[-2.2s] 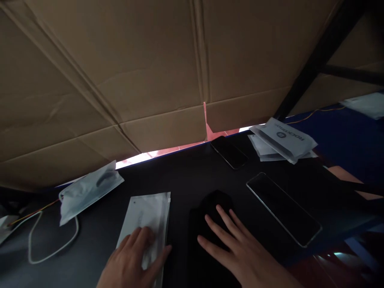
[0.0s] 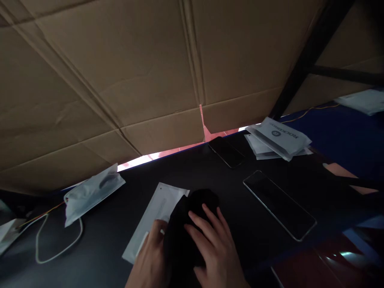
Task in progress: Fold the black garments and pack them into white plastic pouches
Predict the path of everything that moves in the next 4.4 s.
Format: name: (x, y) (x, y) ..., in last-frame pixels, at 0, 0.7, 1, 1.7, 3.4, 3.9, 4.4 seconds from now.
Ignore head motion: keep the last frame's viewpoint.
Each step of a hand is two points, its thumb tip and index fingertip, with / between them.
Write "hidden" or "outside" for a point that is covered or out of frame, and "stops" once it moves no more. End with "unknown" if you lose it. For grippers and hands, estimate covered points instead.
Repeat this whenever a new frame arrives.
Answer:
black garment: (191, 234) (200, 225) (197, 224) (191, 227) (176, 242) hidden hidden
frosted white zip pouch: (156, 226) (163, 227) (155, 236) (152, 244) (164, 246) (164, 246) (172, 248)
left hand: (169, 245)/(181, 234) (169, 242)/(170, 242) (162, 241)/(169, 215) (169, 255)/(171, 219) (186, 282)/(182, 220) (185, 245)/(182, 213) (187, 201)/(188, 196)
right hand: (197, 254)/(184, 227) (175, 248)/(172, 235) (173, 260)/(168, 229) (174, 275)/(162, 255) unknown

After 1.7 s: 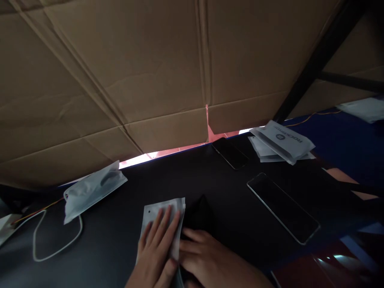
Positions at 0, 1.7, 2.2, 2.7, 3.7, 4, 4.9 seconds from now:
black garment: (196, 228) (183, 242) hidden hidden hidden hidden hidden
frosted white zip pouch: (161, 244) (175, 247) (173, 246) (180, 249) (138, 235) (116, 240) (155, 235)
left hand: (174, 256)/(176, 219) (193, 284)/(188, 220) (190, 246)/(187, 213) (192, 201)/(192, 196) (148, 243)/(155, 216) (188, 241)/(189, 209) unknown

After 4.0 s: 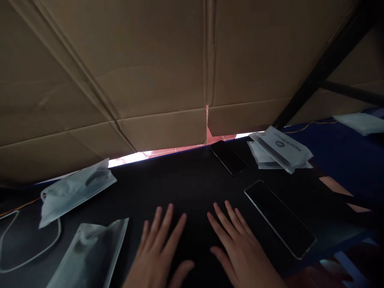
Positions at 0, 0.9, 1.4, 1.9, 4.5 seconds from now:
black garment: hidden hidden hidden (173, 237) (207, 237)
frosted white zip pouch: (93, 256) (139, 253) (170, 251) (172, 247) (67, 270)
right hand: (213, 244)/(204, 215) (212, 244)/(205, 214) (213, 243)/(205, 216) (212, 267)/(194, 260) (228, 238)/(220, 229)

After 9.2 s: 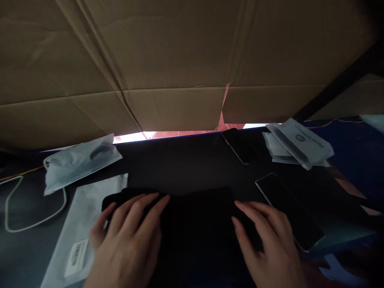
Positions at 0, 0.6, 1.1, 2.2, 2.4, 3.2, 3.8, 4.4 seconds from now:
black garment: (186, 234) (178, 230) (183, 228) (199, 233) (207, 223) (207, 237) (217, 232) (217, 232)
frosted white zip pouch: (85, 226) (85, 226) (85, 226) (85, 226) (85, 226) (87, 241) (159, 269) (147, 262)
right hand: (239, 222)/(235, 205) (207, 227)/(203, 199) (208, 225)/(204, 200) (227, 225)/(220, 201) (237, 224)/(227, 200) (227, 227)/(228, 200) (169, 274)/(158, 255) (171, 281)/(163, 259)

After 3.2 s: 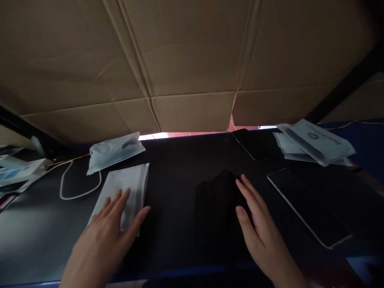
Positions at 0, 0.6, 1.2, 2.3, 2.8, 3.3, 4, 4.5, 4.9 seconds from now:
black garment: (218, 218) (227, 209) (227, 209) (217, 215) (219, 210) (212, 220) (205, 214) (190, 220) (186, 219)
frosted white zip pouch: (121, 202) (175, 207) (168, 204) (175, 205) (183, 213) (187, 218) (186, 217) (190, 218) (186, 217)
left hand: (146, 210)/(133, 191) (157, 229)/(156, 229) (154, 212)/(154, 206) (186, 212)/(191, 210) (180, 223)/(183, 194) (188, 244)/(182, 202) (182, 263)/(184, 206) (191, 261)/(185, 206) (187, 256)/(183, 208)
right hand: (237, 207)/(237, 182) (184, 240)/(175, 222) (185, 250)/(178, 229) (207, 233)/(192, 216) (199, 230)/(186, 219) (201, 251)/(183, 230) (184, 233)/(175, 204) (207, 239)/(185, 226) (197, 234)/(181, 206)

